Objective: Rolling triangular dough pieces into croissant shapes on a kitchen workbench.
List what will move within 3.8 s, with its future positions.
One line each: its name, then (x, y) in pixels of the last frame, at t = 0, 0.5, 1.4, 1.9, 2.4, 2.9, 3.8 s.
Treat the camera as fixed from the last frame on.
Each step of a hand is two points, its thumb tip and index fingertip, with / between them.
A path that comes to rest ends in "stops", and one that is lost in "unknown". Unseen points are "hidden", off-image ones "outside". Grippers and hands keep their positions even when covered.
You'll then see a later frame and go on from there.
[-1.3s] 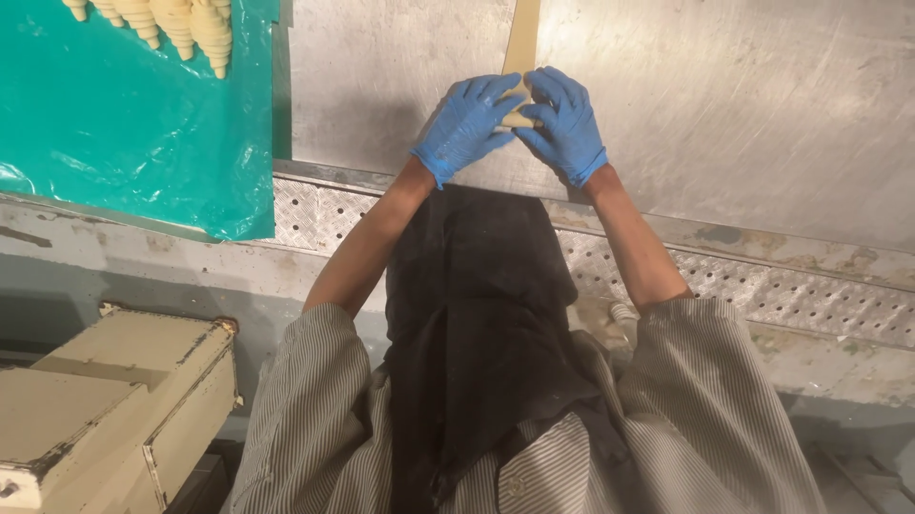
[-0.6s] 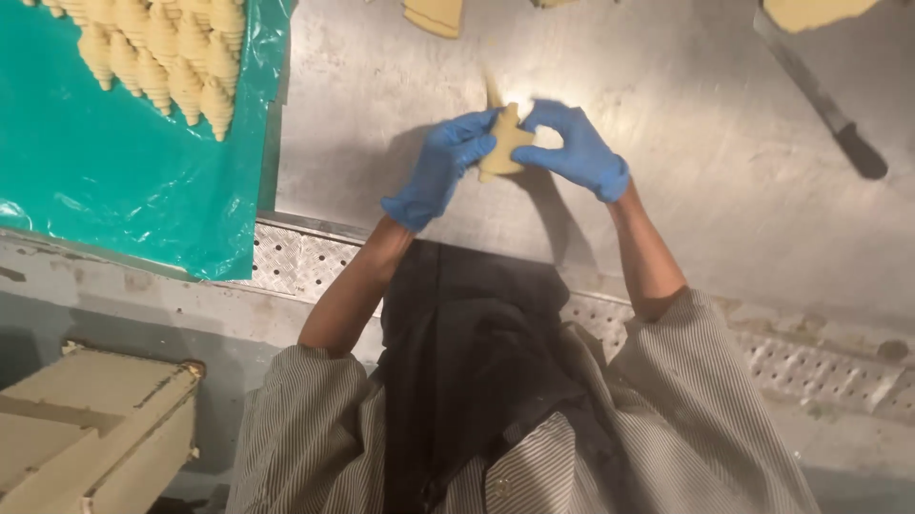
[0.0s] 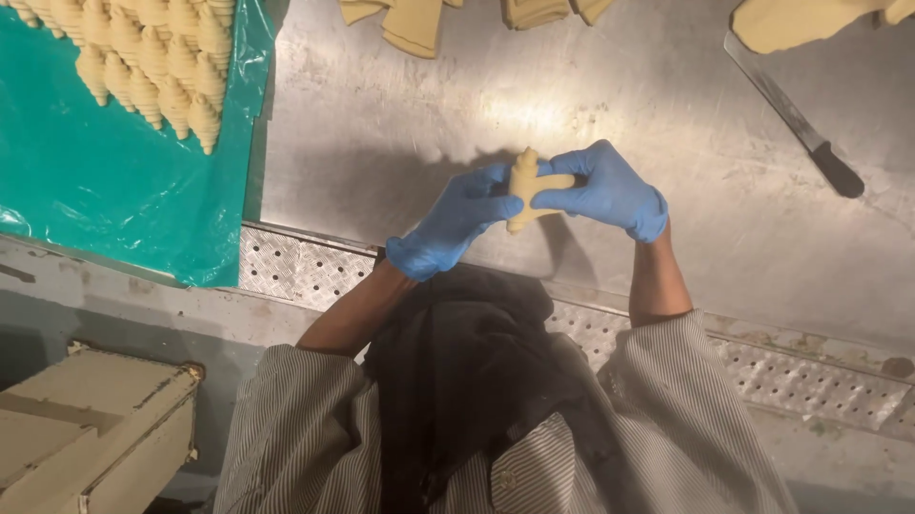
triangular croissant dough piece: (525, 190) (536, 196) (544, 193) (546, 190) (551, 194) (547, 196) (546, 188)
left hand: (515, 202)/(535, 177) (519, 202)/(535, 175) (534, 203)/(551, 176) (540, 210)/(559, 172) stops
right hand: (539, 197)/(541, 183) (552, 204)/(591, 204) (561, 203)/(585, 203) (563, 203)/(582, 200) (568, 202)/(587, 199) (565, 205)/(585, 203) (562, 197)/(571, 200)

